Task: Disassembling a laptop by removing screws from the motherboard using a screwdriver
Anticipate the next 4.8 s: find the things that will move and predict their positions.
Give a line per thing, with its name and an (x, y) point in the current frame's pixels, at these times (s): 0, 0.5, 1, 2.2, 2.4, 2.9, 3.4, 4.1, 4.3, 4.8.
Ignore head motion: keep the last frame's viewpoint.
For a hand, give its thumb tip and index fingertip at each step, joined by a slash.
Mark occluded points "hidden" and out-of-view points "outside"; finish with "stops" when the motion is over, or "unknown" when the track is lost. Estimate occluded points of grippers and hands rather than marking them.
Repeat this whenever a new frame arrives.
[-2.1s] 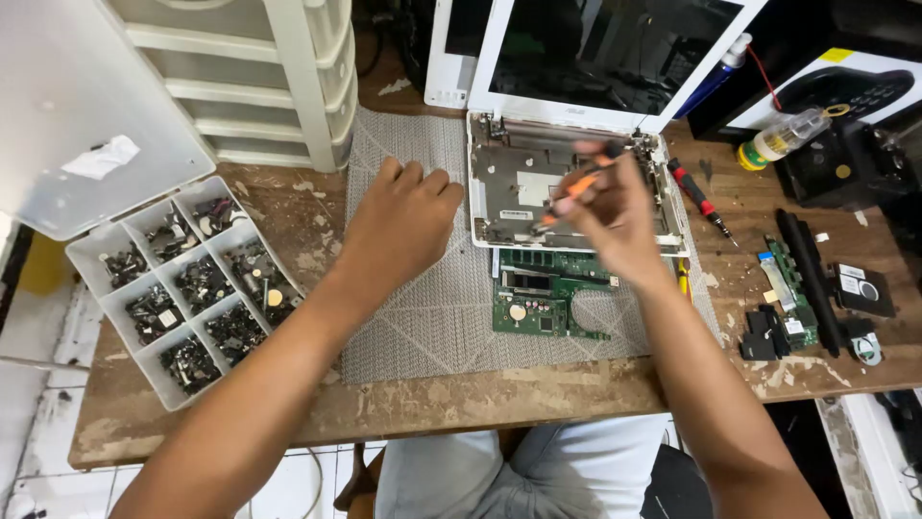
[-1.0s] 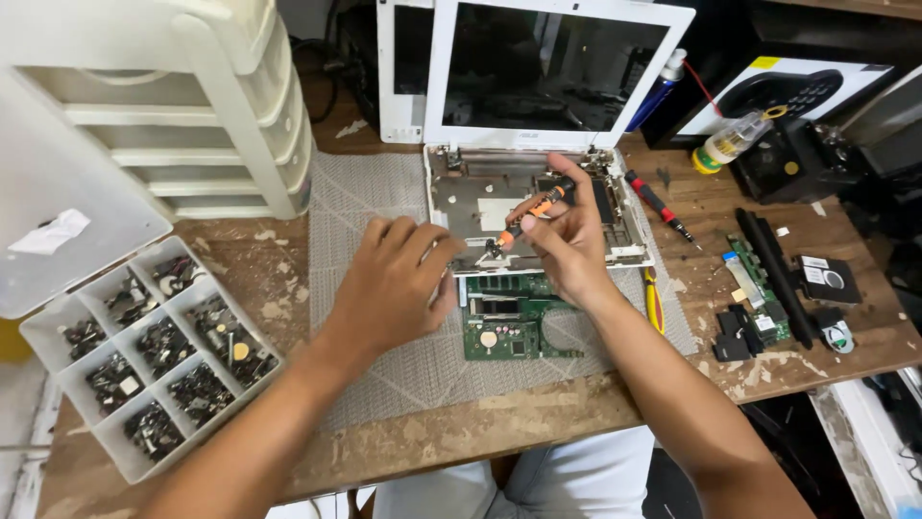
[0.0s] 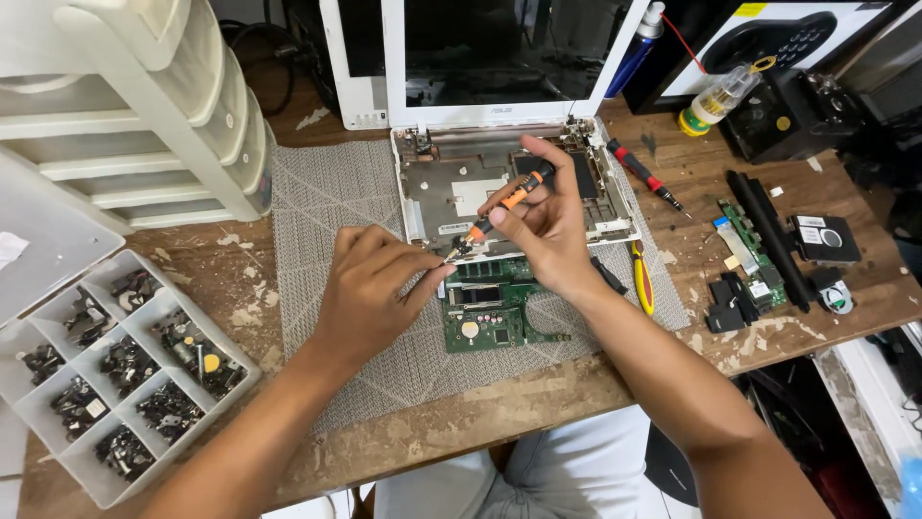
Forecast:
orange and black screwdriver: (504, 206) (501, 225) (519, 215) (535, 244) (536, 252) (498, 274) (509, 265) (488, 272) stops
left hand: (444, 265)/(438, 265) (445, 268)/(439, 270) (461, 286)/(447, 262) (443, 296)/(447, 289) (447, 301)/(451, 288) (449, 308)/(452, 286) (448, 309)/(450, 287) stops
right hand: (495, 216)/(529, 143) (484, 240)/(524, 159) (498, 235)/(554, 145) (524, 267)/(569, 201) (522, 275)/(578, 216) (487, 301)/(517, 253) (495, 291)/(531, 240) (481, 297)/(500, 250) (481, 297)/(501, 250) (481, 301)/(491, 261)

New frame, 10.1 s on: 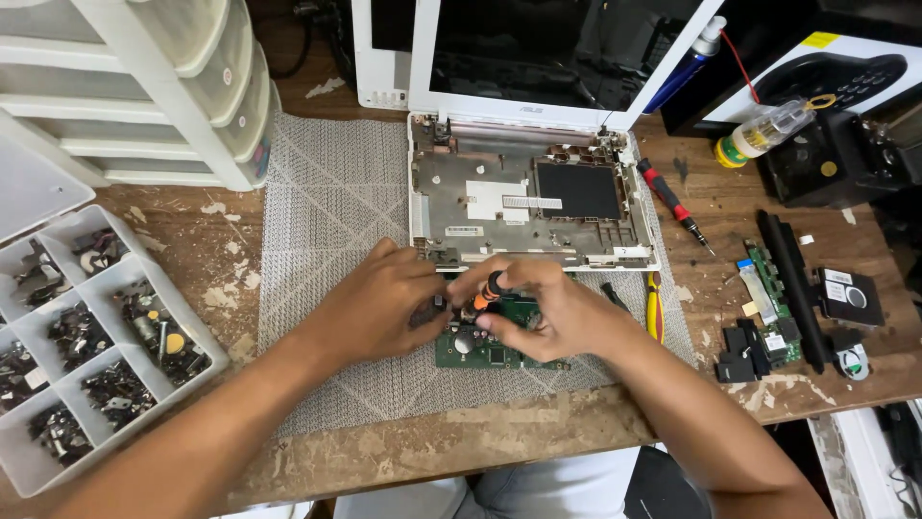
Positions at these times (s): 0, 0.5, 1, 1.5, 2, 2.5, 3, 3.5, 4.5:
orange and black screwdriver: (486, 294) (485, 292) (485, 297) (484, 299) (486, 291) (483, 292) (482, 298) (479, 291) (521, 250)
right hand: (475, 316)/(492, 281) (482, 312)/(502, 281) (477, 313)/(497, 285) (484, 320)/(500, 291) (486, 313)/(501, 278) (490, 312)/(506, 283) (472, 317)/(487, 290) (470, 316)/(485, 276) (502, 272)/(554, 217)

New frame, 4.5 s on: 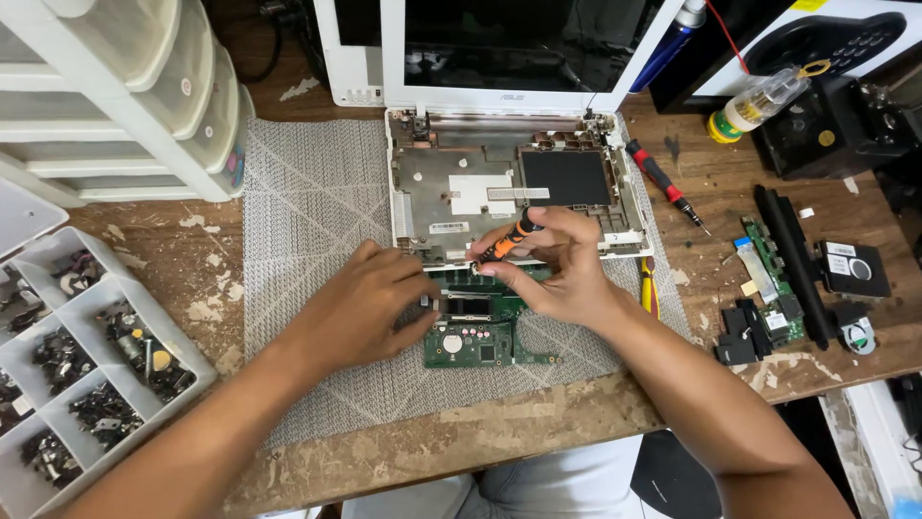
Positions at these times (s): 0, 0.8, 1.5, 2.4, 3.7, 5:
orange and black screwdriver: (503, 245) (506, 246) (504, 248) (515, 255) (503, 287) (505, 288)
right hand: (486, 268)/(532, 210) (487, 268)/(533, 214) (487, 273)/(525, 216) (505, 268)/(478, 216) (500, 316)/(493, 306) (501, 317)/(491, 303)

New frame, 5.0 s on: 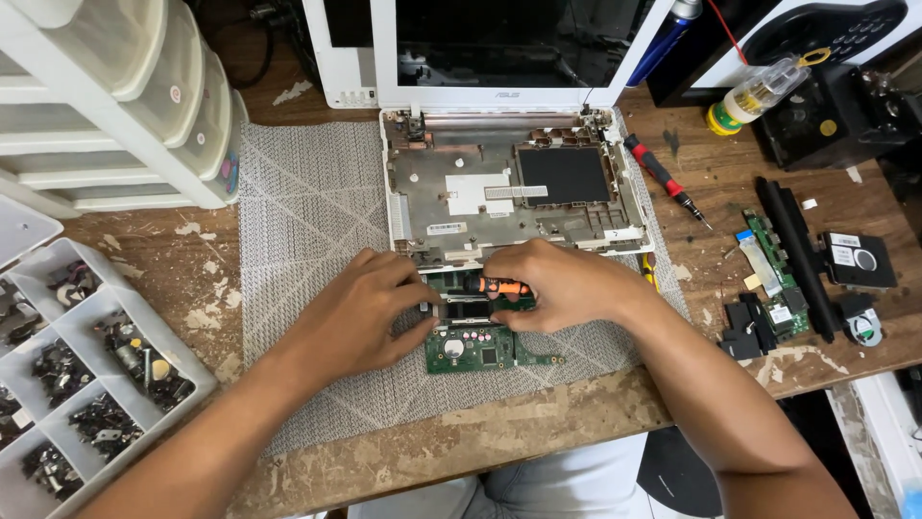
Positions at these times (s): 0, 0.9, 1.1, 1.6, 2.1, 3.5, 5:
orange and black screwdriver: (504, 287) (515, 261) (506, 269) (480, 287) (473, 289) (503, 259) (500, 216)
left hand: (428, 326)/(434, 307) (411, 288)/(413, 288) (424, 316)/(428, 296) (430, 328)/(431, 304) (429, 332)/(427, 304) (394, 304)/(397, 289) (409, 272)/(404, 239)
right hand: (501, 317)/(490, 302) (512, 266)/(489, 270) (498, 277)/(485, 265) (472, 302)/(497, 251) (474, 303)/(495, 274) (488, 285)/(545, 223) (501, 221)/(534, 187)

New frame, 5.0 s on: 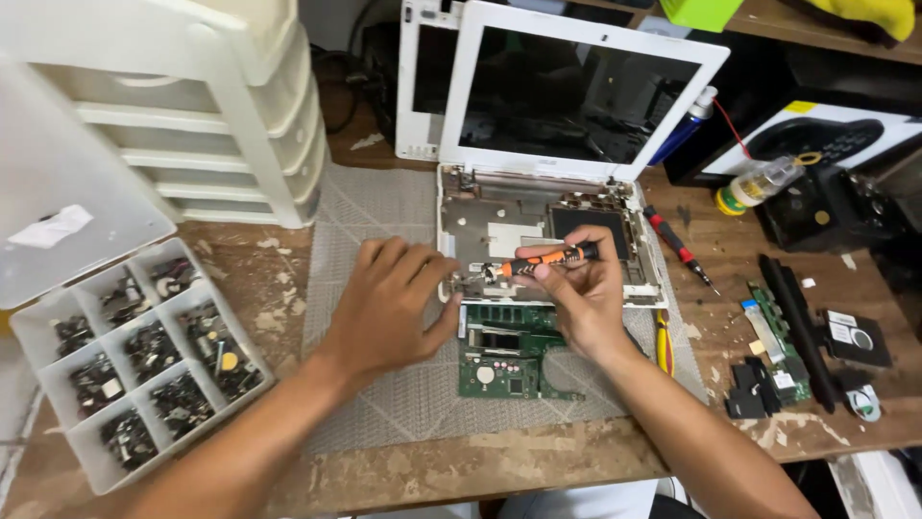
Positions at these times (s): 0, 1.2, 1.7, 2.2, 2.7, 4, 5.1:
orange and black screwdriver: (539, 261) (539, 268) (539, 271) (539, 270) (572, 284) (549, 302) (548, 308)
left hand: (458, 300)/(457, 271) (463, 291)/(464, 291) (467, 299)/(468, 302) (474, 309)/(472, 295) (497, 365)/(509, 332) (502, 391)/(508, 350) (503, 389)/(510, 350)
right hand: (540, 265)/(570, 240) (544, 273)/(567, 243) (545, 279)/(562, 247) (545, 280)/(565, 241) (559, 300)/(600, 266) (541, 318)/(564, 282) (543, 326)/(563, 293)

